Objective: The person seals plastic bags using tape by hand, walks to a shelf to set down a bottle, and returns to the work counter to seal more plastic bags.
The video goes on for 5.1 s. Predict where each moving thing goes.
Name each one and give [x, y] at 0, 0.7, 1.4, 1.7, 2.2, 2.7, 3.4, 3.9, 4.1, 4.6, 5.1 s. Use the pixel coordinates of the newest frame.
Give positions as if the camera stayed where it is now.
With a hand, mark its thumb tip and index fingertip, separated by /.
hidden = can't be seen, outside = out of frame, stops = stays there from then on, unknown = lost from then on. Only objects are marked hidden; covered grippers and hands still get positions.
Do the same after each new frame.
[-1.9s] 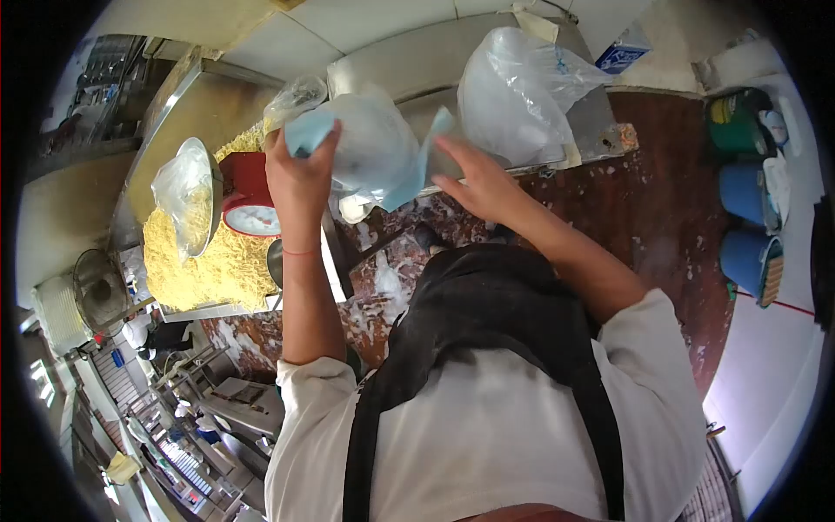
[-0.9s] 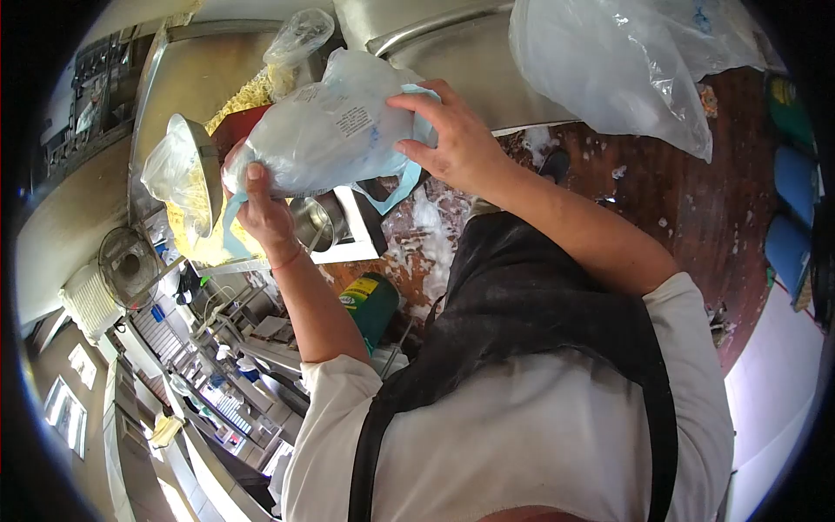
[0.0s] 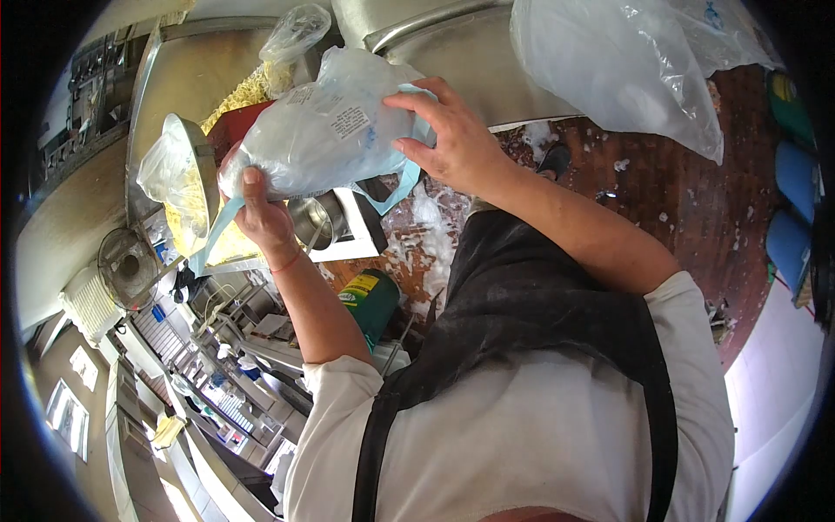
light blue tape strip: [395, 196] [331, 187] [313, 194] [312, 193] [307, 191] [339, 182] [488, 273] [489, 256] [524, 262] [282, 234] hidden
clear plastic bag: [324, 128] [364, 117] [356, 122] [354, 121] [353, 118] [372, 109] [373, 95] stops
clear plastic bag: [620, 65] [620, 65] [620, 65] [620, 65] [620, 65] [620, 65] [669, 37] [464, 452] [465, 448] [434, 320] [434, 354]
left hand: [244, 171]/[242, 149] [296, 156]/[268, 113] [284, 172]/[260, 137] [282, 170]/[258, 138] [279, 170]/[255, 139] [325, 133]/[297, 108] [453, 153]/[509, 115] [486, 179]/[495, 108] [449, 204]/[463, 150] [389, 230]/[404, 196] [363, 234]/[378, 201]
right hand: [402, 147]/[395, 103] [438, 153]/[444, 96] [409, 179]/[395, 124] [402, 184]/[371, 140] [403, 184]/[380, 141] [415, 158]/[404, 87] unknown

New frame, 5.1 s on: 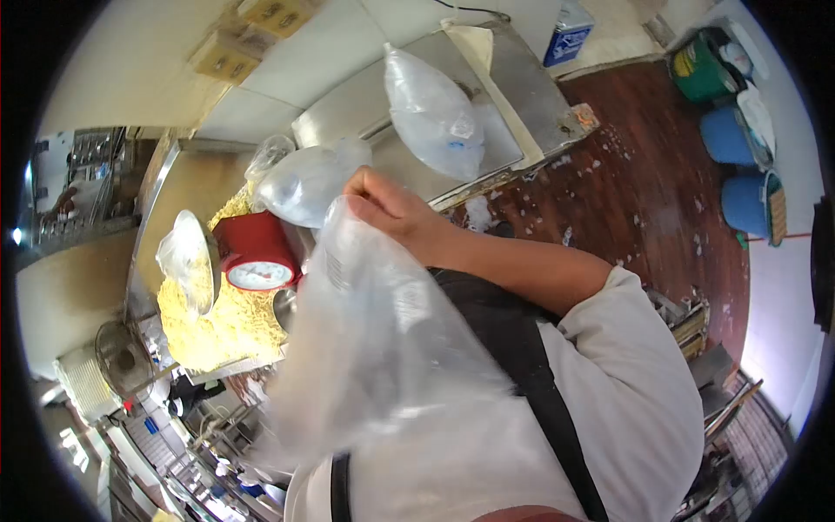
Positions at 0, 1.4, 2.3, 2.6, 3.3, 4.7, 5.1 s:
light blue tape strip: hidden [286, 173] [357, 248] [395, 264] [384, 191] hidden hidden
clear plastic bag: [372, 346] [328, 163] [326, 163] [327, 165] hidden hidden hidden
clear plastic bag: [434, 115] [434, 115] [434, 115] [434, 115] [390, 109] [276, 250] [321, 196]
left hand: [322, 280]/[332, 263] [330, 187]/[317, 172] [327, 221]/[335, 220] [391, 257]/[391, 247] [351, 151]/[350, 146] unknown
right hand: [345, 212]/[342, 208] [352, 154]/[351, 151] [359, 203]/[366, 164] [481, 207]/[491, 205] [491, 122]/[493, 122] [299, 152]/[277, 136] [339, 159]/[340, 134]

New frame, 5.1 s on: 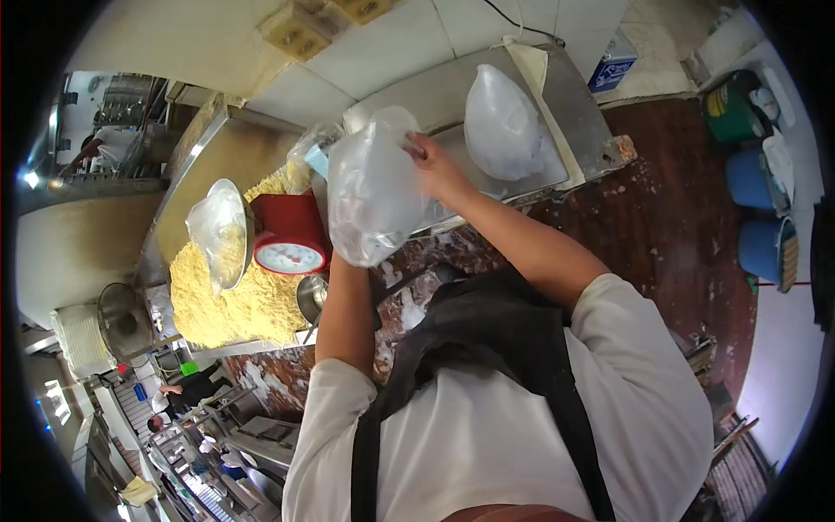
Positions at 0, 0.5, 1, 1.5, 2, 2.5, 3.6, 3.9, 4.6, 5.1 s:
light blue tape strip: hidden hidden hidden hidden [460, 248] [530, 141] [324, 273] [272, 173] [408, 217] [417, 219]
clear plastic bag: [376, 187] [373, 181] [383, 170] [386, 167] [380, 163] [380, 163] hidden hidden hidden hidden
clear plastic bag: [504, 124] [504, 124] [504, 124] [504, 124] [504, 124] [504, 124] [436, 249] [358, 166] [388, 158] [399, 155]
right hand: [401, 152]/[404, 128] [413, 144]/[413, 139] [413, 140]/[413, 143] [427, 152]/[442, 129] [486, 216]/[485, 198] [545, 174]/[545, 158] [381, 180]/[387, 162] [385, 113]/[376, 117] [420, 148]/[424, 137] [426, 155]/[432, 144]

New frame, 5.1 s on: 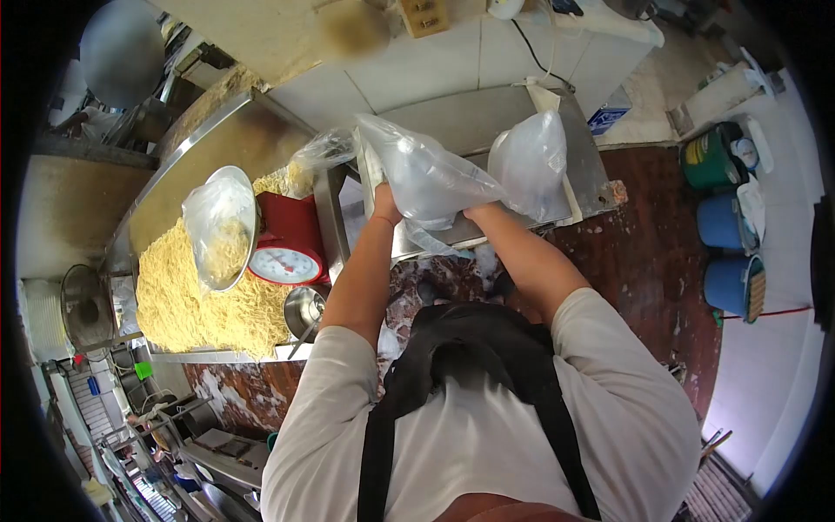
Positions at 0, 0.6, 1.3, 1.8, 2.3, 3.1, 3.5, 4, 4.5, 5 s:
light blue tape strip: [424, 240] [400, 217] [550, 230] [550, 200] [551, 203] [524, 228] [515, 274] [433, 279] [354, 173] [454, 260]
clear plastic bag: [428, 174] [423, 169] [482, 172] [482, 172] [482, 172] [482, 172] [482, 172] hidden hidden hidden
clear plastic bag: [530, 164] [530, 164] [530, 164] [530, 164] [530, 164] [542, 153] [559, 184] [527, 210] [432, 181] [412, 184]
left hand: [404, 180]/[408, 177] [420, 207]/[408, 192] [543, 234]/[535, 215] [541, 202]/[533, 197] [541, 208]/[531, 201] [532, 185]/[527, 180] [520, 268]/[518, 255] [433, 237]/[428, 233] [377, 166]/[385, 163] [393, 177]/[401, 170]
right hand: [445, 178]/[449, 169] [432, 210]/[448, 164] [569, 204]/[570, 199] [567, 207]/[565, 202] [567, 211]/[565, 205] [572, 198]/[564, 194] [596, 186]/[579, 176] [483, 236]/[469, 222] [451, 160]/[441, 149] [453, 160]/[449, 151]

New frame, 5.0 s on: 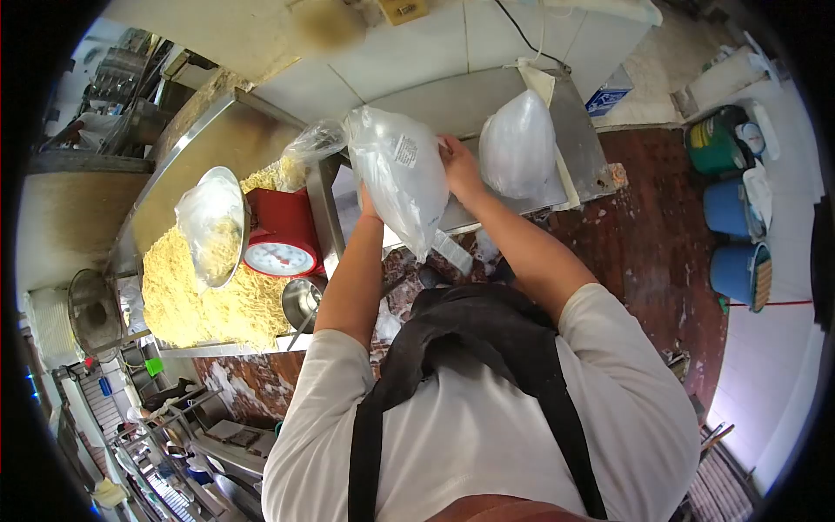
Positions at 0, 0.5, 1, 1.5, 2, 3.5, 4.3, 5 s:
light blue tape strip: [446, 248] [418, 244] [389, 240] [406, 235] [476, 244] [356, 234] [427, 230] [392, 238]
clear plastic bag: [399, 174] [407, 176] [408, 177] [403, 159] [415, 162] hidden hidden hidden
clear plastic bag: [518, 146] [518, 146] [518, 146] [518, 146] [518, 146] [500, 214] [388, 168] [392, 171]
left hand: [381, 167]/[390, 159] [388, 168]/[395, 164] [363, 183]/[369, 181] [406, 188]/[391, 176] [480, 234]/[474, 229] [391, 215]/[394, 204] [374, 158]/[383, 150] [347, 185]/[344, 179]
right hand: [439, 147]/[435, 138] [439, 147]/[432, 159] [450, 164]/[463, 148] [411, 198]/[438, 144] [537, 228]/[543, 220] [463, 216]/[449, 208] [444, 146]/[443, 147] [446, 154]/[463, 137]

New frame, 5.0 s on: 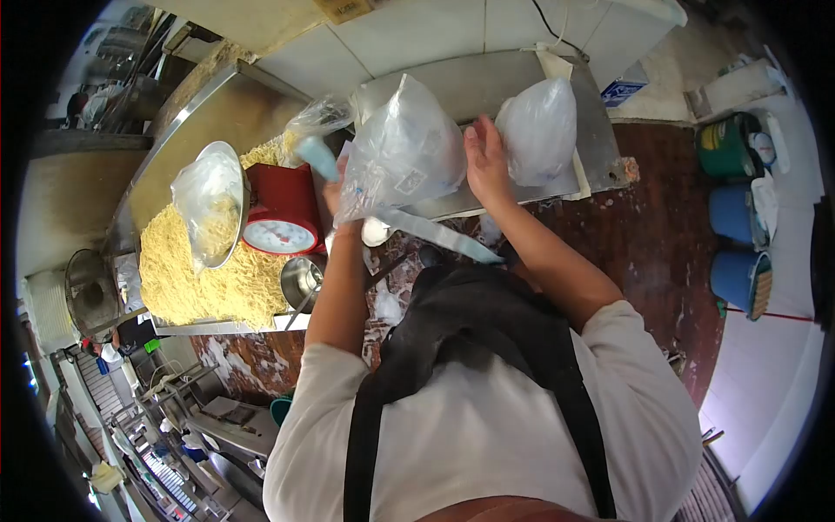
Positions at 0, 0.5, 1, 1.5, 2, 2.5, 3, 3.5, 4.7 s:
light blue tape strip: [398, 219] [414, 203] [496, 224] [487, 172] [344, 325] [373, 231] [433, 186] [467, 227] [434, 224]
clear plastic bag: [402, 150] [419, 136] [434, 133] [434, 133] [434, 133] [434, 133] hidden hidden hidden
clear plastic bag: [538, 130] [538, 130] [538, 130] [540, 124] [475, 178] [522, 243] [365, 112] [410, 147] [414, 143]
left hand: [353, 162]/[350, 156] [432, 173]/[411, 156] [495, 222]/[490, 205] [525, 161]/[522, 155] [474, 226]/[469, 182] [386, 234]/[425, 238] [364, 120]/[378, 110] [405, 141]/[407, 133] [414, 170]/[398, 154]
right hand: [461, 135]/[479, 119] [421, 173]/[454, 120] [555, 219]/[555, 206] [593, 172]/[590, 161] [607, 169]/[582, 149] [471, 177]/[470, 168] [458, 103]/[440, 88] [458, 126]/[454, 121] [419, 182]/[452, 118]

